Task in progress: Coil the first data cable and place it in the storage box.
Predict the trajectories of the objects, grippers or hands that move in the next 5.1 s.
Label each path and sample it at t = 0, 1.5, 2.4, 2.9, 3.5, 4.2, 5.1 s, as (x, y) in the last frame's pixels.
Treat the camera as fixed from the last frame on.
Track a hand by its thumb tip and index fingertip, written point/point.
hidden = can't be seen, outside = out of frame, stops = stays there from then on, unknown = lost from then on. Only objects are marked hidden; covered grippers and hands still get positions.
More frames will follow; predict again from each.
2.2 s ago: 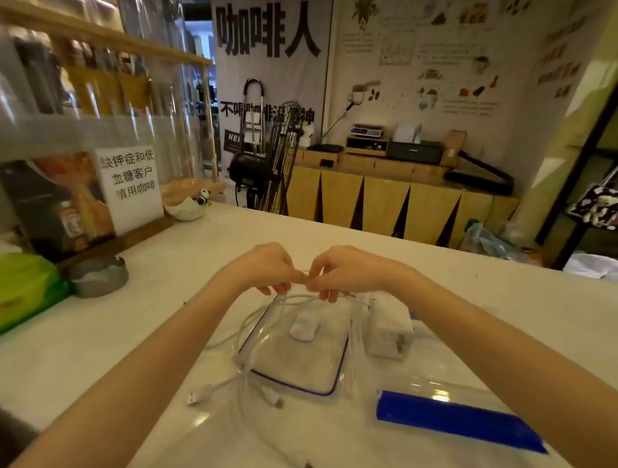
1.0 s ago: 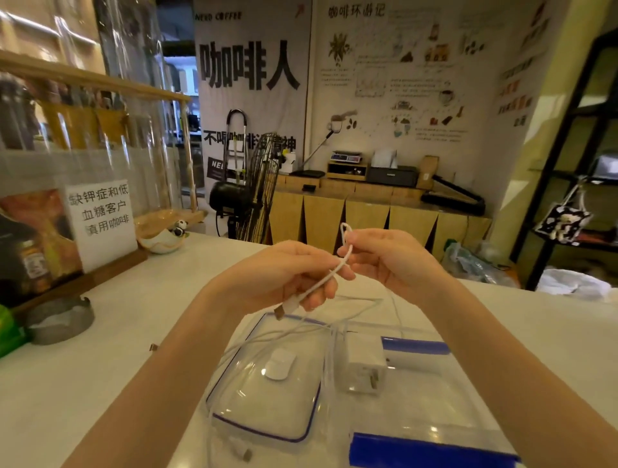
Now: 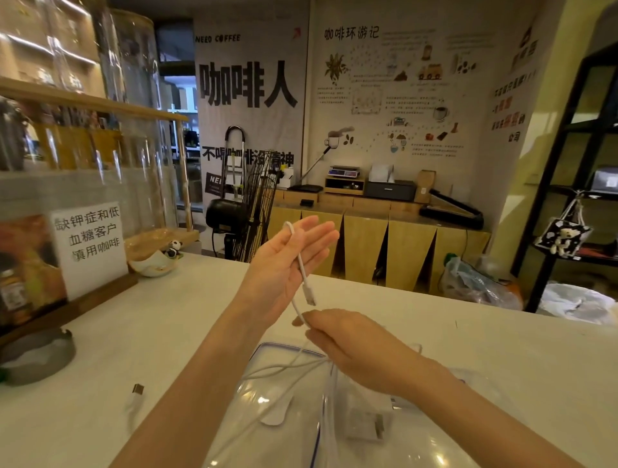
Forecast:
white USB data cable: (298, 311) (298, 298) (321, 280) (322, 268) (302, 229) (308, 250) (313, 240)
left hand: (300, 228)/(322, 216) (268, 191)/(289, 205) (317, 262)/(313, 309) (293, 272)/(264, 305) (270, 201)/(279, 202) (321, 246)/(337, 254) (279, 205)/(303, 203)
right hand: (301, 327)/(286, 316) (277, 263)/(266, 283) (334, 281)/(322, 277) (365, 241)/(356, 235) (338, 301)/(330, 300) (341, 349)/(325, 323) (336, 305)/(313, 284)

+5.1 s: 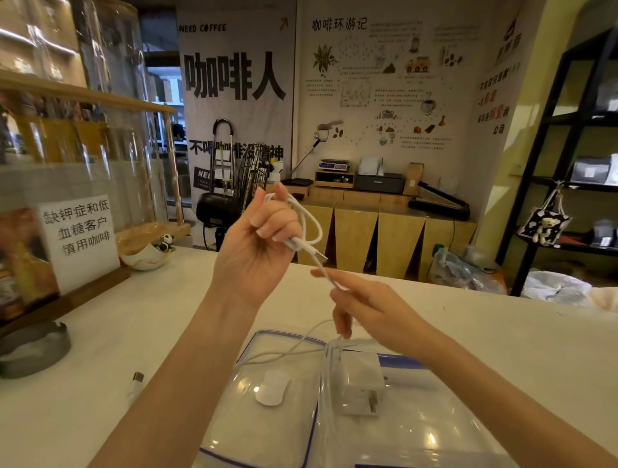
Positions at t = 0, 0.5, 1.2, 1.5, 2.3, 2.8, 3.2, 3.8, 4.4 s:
white USB data cable: (307, 227) (278, 216) (354, 255) (337, 243) (332, 278) (360, 302) (364, 321) (404, 281) (379, 303)
left hand: (274, 192)/(297, 190) (296, 213)/(317, 223) (354, 249)/(363, 288) (326, 205)/(350, 233) (340, 240)/(361, 269) (367, 244)/(374, 319) (370, 240)/(379, 298) (388, 268)/(400, 295) (373, 280)/(373, 294)
right hand: (330, 288)/(308, 270) (318, 299)/(300, 279) (369, 241)/(357, 235) (360, 226)/(338, 213) (335, 315)/(340, 309) (361, 281)/(358, 281) (355, 273)/(355, 269) (422, 236)/(412, 249) (383, 296)/(366, 300)

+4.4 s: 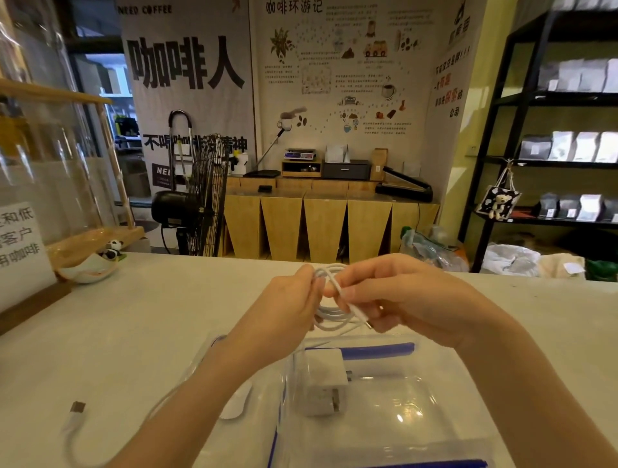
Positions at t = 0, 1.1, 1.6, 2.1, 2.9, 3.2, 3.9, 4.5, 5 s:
white USB data cable: (334, 299) (341, 283) (348, 283) (352, 334) (389, 337) (378, 333) (387, 318) (401, 382) (400, 387)
left hand: (327, 274)/(329, 289) (326, 261)/(332, 292) (331, 262)/(335, 299) (348, 308)/(333, 335) (380, 308)/(381, 336) (372, 303)/(375, 332) (365, 301)/(373, 302) (387, 359)/(385, 361) (382, 353)/(381, 350)
right hand: (335, 292)/(319, 298) (340, 262)/(328, 277) (357, 234)/(370, 290) (368, 304)/(390, 355) (400, 329)/(398, 349) (390, 321)/(393, 338) (397, 301)/(394, 328) (414, 380)/(425, 374) (420, 374)/(409, 355)

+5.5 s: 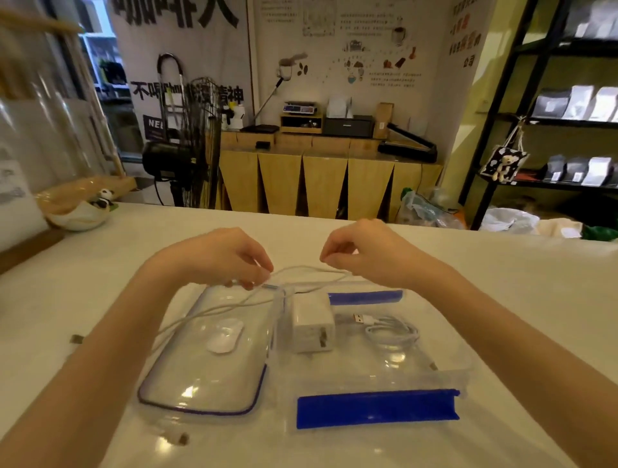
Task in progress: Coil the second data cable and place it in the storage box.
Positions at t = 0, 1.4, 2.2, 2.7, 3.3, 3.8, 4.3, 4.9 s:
white USB data cable: (227, 306) (231, 163) (232, 187) (239, 215) (182, 190) (188, 228) (145, 150) (157, 207)
left hand: (272, 273)/(279, 271) (222, 192)/(232, 216) (249, 230)/(262, 244) (237, 166)/(279, 178) (235, 166)/(273, 139) (201, 164)/(211, 138) (223, 162)/(255, 220) (175, 121)/(222, 135)
right hand: (323, 257)/(314, 259) (301, 176)/(292, 151) (272, 184)/(255, 167) (255, 171)/(234, 166) (245, 184)/(233, 205) (225, 235)/(212, 228) (261, 141)/(240, 121) (208, 231)/(191, 234)

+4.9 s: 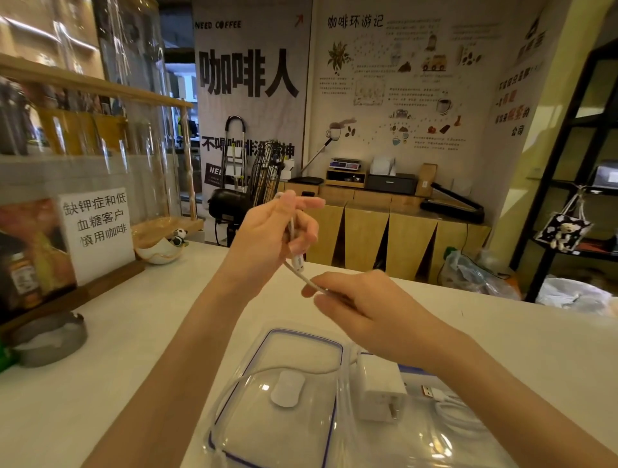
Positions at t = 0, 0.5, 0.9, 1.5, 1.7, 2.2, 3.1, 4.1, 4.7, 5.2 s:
white USB data cable: (299, 273) (326, 261) (306, 255) (303, 263) (299, 259) (278, 236) (313, 244) (305, 238) (342, 246) (343, 282)
left hand: (292, 194)/(326, 206) (342, 230)/(340, 290) (299, 182)/(332, 196) (315, 236)/(323, 272) (317, 237)/(305, 292) (257, 169)/(292, 176) (324, 221)/(329, 257) (291, 185)/(344, 204) (367, 244)/(367, 290) (372, 226)/(357, 310)
right hand: (309, 290)/(290, 289) (340, 227)/(328, 221) (304, 243)/(293, 251) (305, 274)/(288, 286) (316, 251)/(313, 262) (296, 265)/(272, 268) (325, 253)/(312, 271) (315, 276)/(294, 285) (349, 278)/(335, 290) (354, 259)/(356, 289)

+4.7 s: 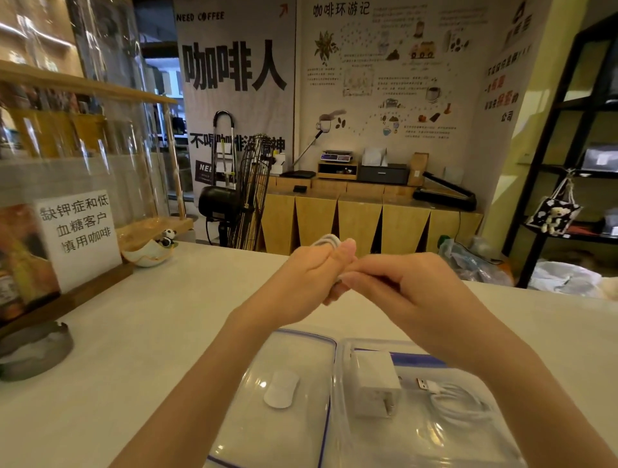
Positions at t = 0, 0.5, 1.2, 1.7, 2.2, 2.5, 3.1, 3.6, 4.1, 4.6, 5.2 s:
white USB data cable: (328, 242) (330, 281) (373, 250) (360, 263) (375, 283) (364, 263) (358, 239) (351, 238) (397, 304) (428, 408) (426, 433)
left hand: (355, 239)/(357, 287) (358, 221)/(345, 309) (371, 246)/(365, 266) (357, 247)/(349, 273) (373, 262)/(368, 294) (356, 248)/(354, 280) (343, 217)/(342, 260) (334, 219)/(346, 244) (383, 276)/(390, 316) (428, 389)/(426, 376) (418, 425)/(414, 419)
right hand: (336, 276)/(322, 289) (340, 255)/(344, 287) (400, 218)/(388, 257) (389, 225)/(388, 252) (360, 254)/(347, 253) (372, 247)/(373, 239) (398, 224)/(400, 269) (375, 255)/(358, 263) (405, 289)/(399, 297) (442, 399)/(432, 394) (426, 421)/(425, 405)

